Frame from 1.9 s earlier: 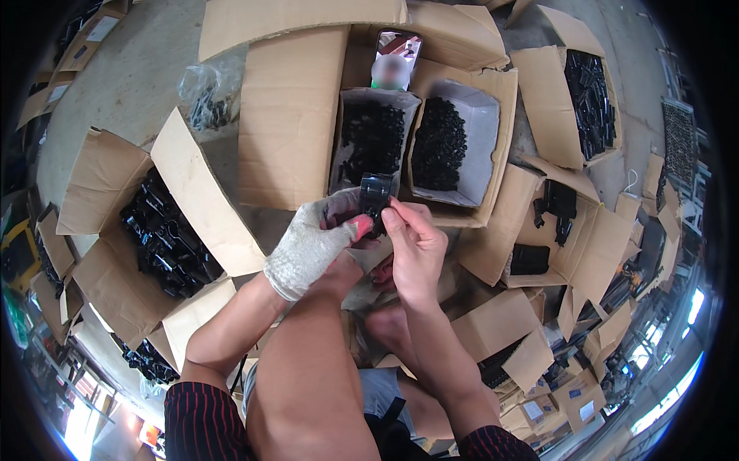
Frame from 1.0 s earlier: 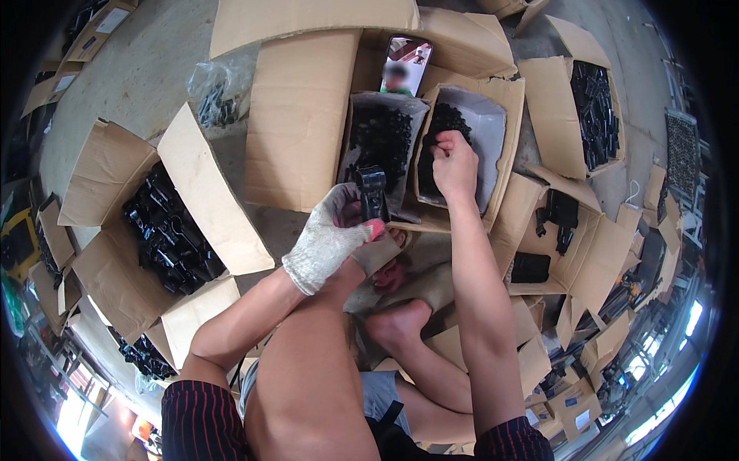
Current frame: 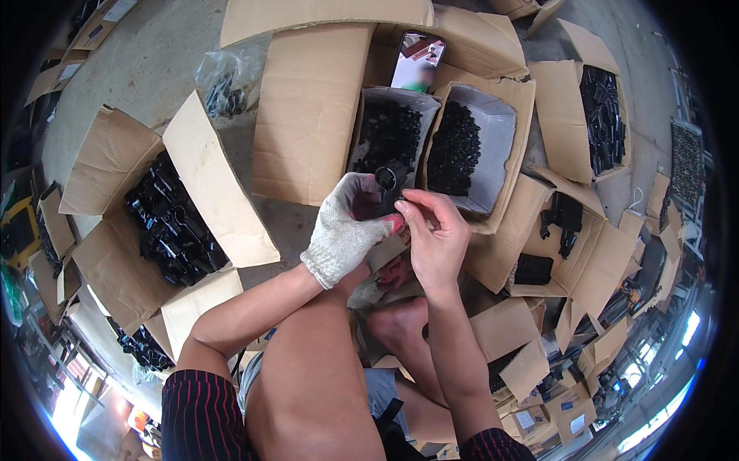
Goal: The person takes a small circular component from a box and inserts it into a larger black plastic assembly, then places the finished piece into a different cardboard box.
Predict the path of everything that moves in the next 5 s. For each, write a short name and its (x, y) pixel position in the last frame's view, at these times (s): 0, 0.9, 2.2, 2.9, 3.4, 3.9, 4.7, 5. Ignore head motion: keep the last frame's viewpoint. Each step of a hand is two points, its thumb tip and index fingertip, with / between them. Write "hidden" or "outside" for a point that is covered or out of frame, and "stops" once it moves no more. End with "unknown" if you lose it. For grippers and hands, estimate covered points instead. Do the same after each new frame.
black pipe clamp assembly: (390, 187) (391, 184) (216, 286) hidden hidden hidden hidden hidden
black clamp half: hidden hidden hidden hidden (543, 193) (553, 214) (434, 225) (411, 226)
black clamp half: hidden hidden hidden hidden hidden hidden (419, 218) (392, 222)
left hand: (397, 221)/(380, 191) (399, 220)/(380, 192) (231, 295)/(223, 272) (213, 222)/(174, 193) (189, 216)/(143, 186) (319, 231)/(319, 160) (424, 245)/(421, 209) (385, 238)/(383, 197)
right hand: (401, 204)/(409, 194) (399, 199)/(409, 209) (550, 381)/(539, 366) (528, 308)/(526, 303) (528, 207)/(542, 202) (541, 226)/(551, 217) (446, 230)/(441, 209) (428, 234)/(421, 209)

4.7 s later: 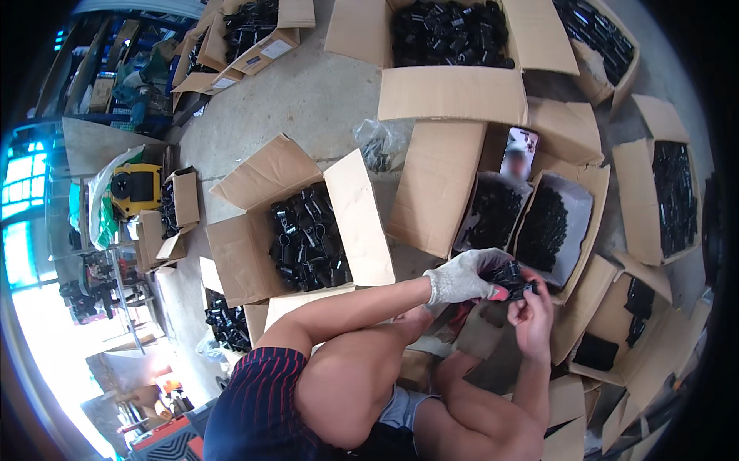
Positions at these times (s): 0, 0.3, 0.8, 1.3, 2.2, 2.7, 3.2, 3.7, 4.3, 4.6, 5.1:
black clamp half: (518, 285) (500, 281) (503, 292) (522, 292) (506, 288) (494, 278) (485, 273) (461, 267) (464, 262) (465, 258) (474, 265)
black clamp half: (508, 278) (487, 275) (493, 289) (489, 267) (483, 277) (487, 277) (480, 274) (456, 266) (460, 262) (460, 258) (470, 265)
black bolt: hidden hidden hidden hidden hidden hidden hidden hidden hidden (492, 196) (485, 266)
left hand: (506, 297)/(511, 271) (478, 283)/(485, 256) (483, 304)/(497, 265) (489, 295)/(498, 248) (477, 294)/(487, 251) (472, 300)/(491, 253) (470, 299)/(485, 252) (459, 281)/(463, 242) (464, 273)/(464, 234) (462, 270)/(462, 229) (470, 283)/(471, 231)
right hand: (527, 291)/(527, 274) (511, 289)/(511, 270) (507, 282)/(509, 278) (542, 287)/(533, 275) (527, 280)/(518, 260) (500, 288)/(508, 269) (502, 273)/(506, 258) (486, 197)/(486, 197) (484, 192)/(484, 185) (490, 207)/(493, 196) (486, 272)/(487, 265)

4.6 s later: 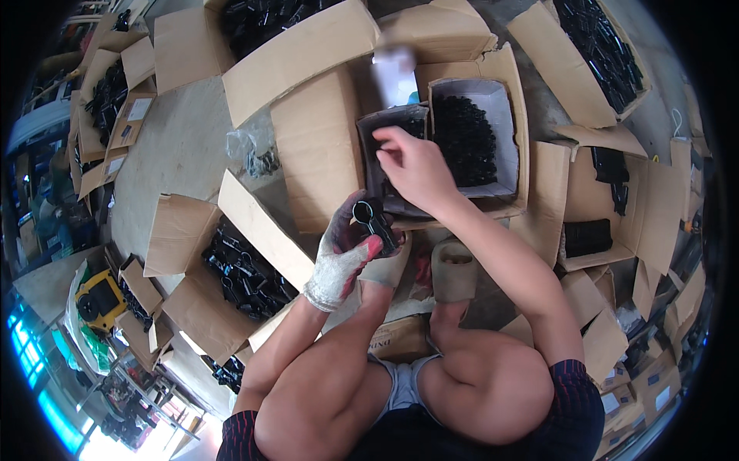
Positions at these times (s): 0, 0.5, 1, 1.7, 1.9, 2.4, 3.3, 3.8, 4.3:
black clamp half: (376, 225) (390, 228) (396, 223) (399, 224) (397, 221) (400, 217) (396, 198) (405, 199) (409, 195)
black clamp half: (372, 227) (385, 229) (392, 225) (396, 226) (392, 224) (398, 219) (393, 200) (401, 201) (406, 198)
black bolt: (379, 143) (403, 221) (408, 223) (410, 224) hidden hidden hidden hidden hidden
small black nut: hidden hidden hidden hidden hidden hidden (425, 168) (413, 205) (421, 205)
left hand: (376, 241)/(362, 195) (395, 249)/(369, 194) (400, 256)/(379, 202) (400, 254)/(381, 199) (403, 246)/(387, 196) (396, 230)/(402, 209) (398, 222)/(391, 203) (410, 220)/(399, 200) (418, 220)/(398, 195)
right hand: (382, 156)/(380, 142) (408, 228)/(406, 219) (416, 225)/(413, 217) (413, 229)/(411, 224) (403, 233)/(410, 223) (407, 224)/(410, 215) (430, 171)/(429, 163) (421, 207)/(421, 201) (427, 205)/(424, 200)

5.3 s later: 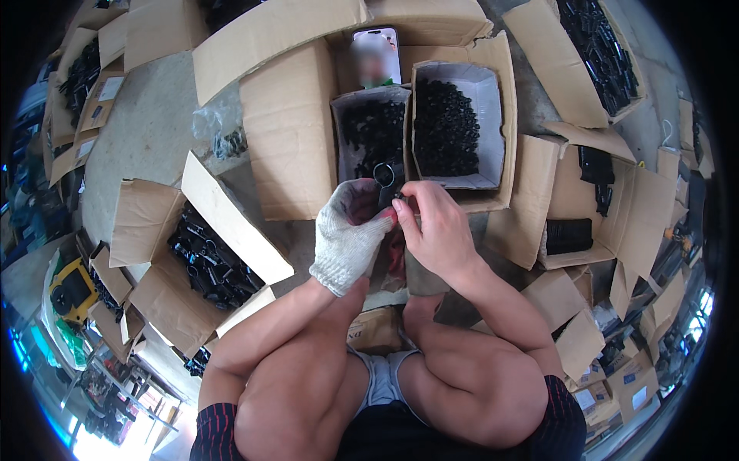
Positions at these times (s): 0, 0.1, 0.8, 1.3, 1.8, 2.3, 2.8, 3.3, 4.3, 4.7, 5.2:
black clamp half: (388, 184) (388, 185) (379, 188) (251, 206) (181, 252) hidden hidden hidden hidden hidden hidden
black clamp half: (383, 187) (385, 187) (375, 189) (245, 206) (180, 253) hidden hidden hidden hidden hidden hidden
black pipe clamp assembly: hidden hidden (597, 162) (586, 160) (579, 159) (513, 188) (400, 209) (402, 197) (348, 200) (335, 202) (330, 199)
left hand: (393, 212)/(375, 185) (393, 213)/(378, 187) (379, 217)/(366, 189) (254, 231)/(255, 192) (187, 242)/(179, 248) (370, 234)/(344, 157) (399, 234)/(402, 205) (397, 234)/(389, 192) (360, 223)/(335, 166) (345, 221)/(321, 171) (346, 222)/(321, 164)
right hand: (394, 199)/(409, 197) (394, 204)/(408, 199) (390, 207)/(405, 213) (583, 160)/(575, 167) (580, 167)/(587, 165) (522, 198)/(527, 181) (407, 210)/(406, 183) (407, 206)/(411, 180) (371, 133)/(371, 123) (363, 137)/(360, 127) (368, 188)/(365, 183)

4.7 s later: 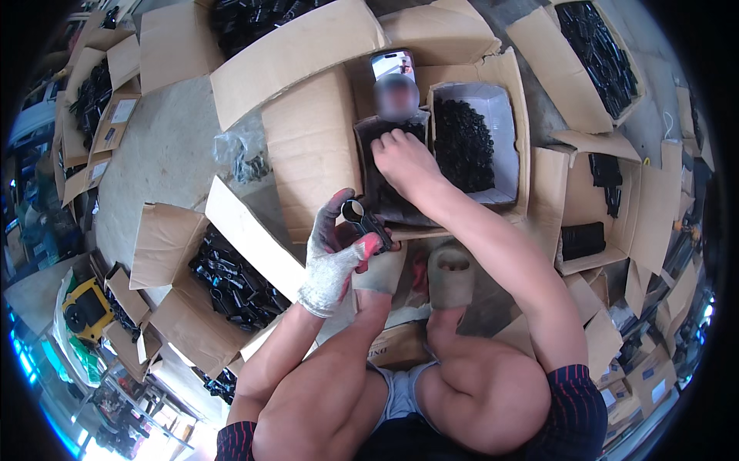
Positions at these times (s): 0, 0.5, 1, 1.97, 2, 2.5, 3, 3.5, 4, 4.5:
black pipe clamp assembly: (366, 225) (362, 222) (380, 221) (406, 214) (410, 211) (400, 214) (401, 219) (399, 213) stops
small black nut: hidden hidden hidden hidden hidden hidden (448, 138) (424, 208) (409, 220) (410, 216)
left hand: (374, 242)/(347, 194) (377, 243)/(347, 188) (394, 246)/(364, 189) (407, 248)/(385, 189) (406, 244)/(381, 189) (398, 228)/(397, 209) (399, 239)/(393, 226) (403, 236)/(391, 221) (394, 237)/(384, 214) (400, 233)/(385, 211)
right hand: (382, 159)/(379, 149) (396, 210)/(392, 205) (400, 220)/(399, 216) (410, 218)/(409, 215) (413, 216)/(408, 213) (431, 186)/(429, 184) (451, 140)/(454, 136) (432, 212)/(427, 198) (416, 225)/(416, 215) (414, 220)/(419, 211)

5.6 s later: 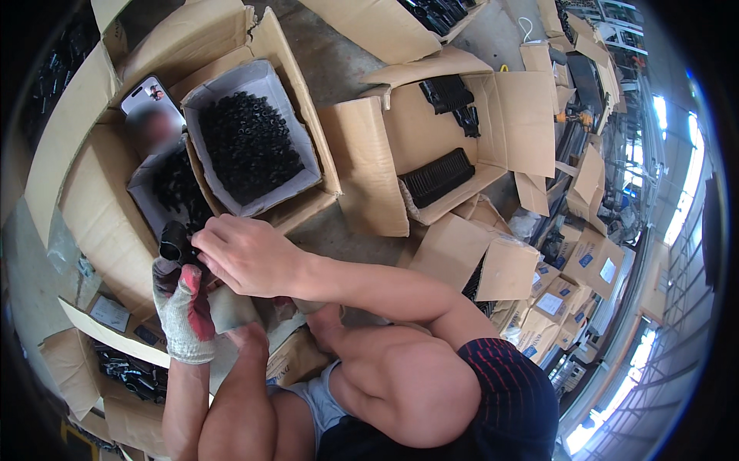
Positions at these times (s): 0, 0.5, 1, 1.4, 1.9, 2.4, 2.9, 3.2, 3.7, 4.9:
black pipe clamp assembly: (177, 244) (182, 248) (103, 309) (108, 385) hidden hidden hidden hidden hidden hidden
black pipe clamp assembly: (468, 123) (468, 123) (468, 123) (463, 114) (481, 124) (250, 282) (212, 265) (206, 268) (205, 279) (190, 308)
left hand: (188, 269)/(179, 249) (193, 273)/(182, 250) (109, 325)/(101, 305) (107, 374)/(107, 375) (96, 351)/(84, 368) (275, 288)/(245, 231) (242, 278)/(237, 236) (242, 280)/(225, 235) (256, 295)/(232, 245) (242, 311)/(207, 261)
right hand: (198, 264)/(211, 249) (204, 264)/(214, 250) (422, 112)/(414, 126) (463, 121)/(469, 115) (473, 121)/(475, 115) (286, 241)/(277, 216) (251, 251)/(239, 214) (242, 258)/(232, 217) (238, 278)/(218, 233) (226, 294)/(210, 251)

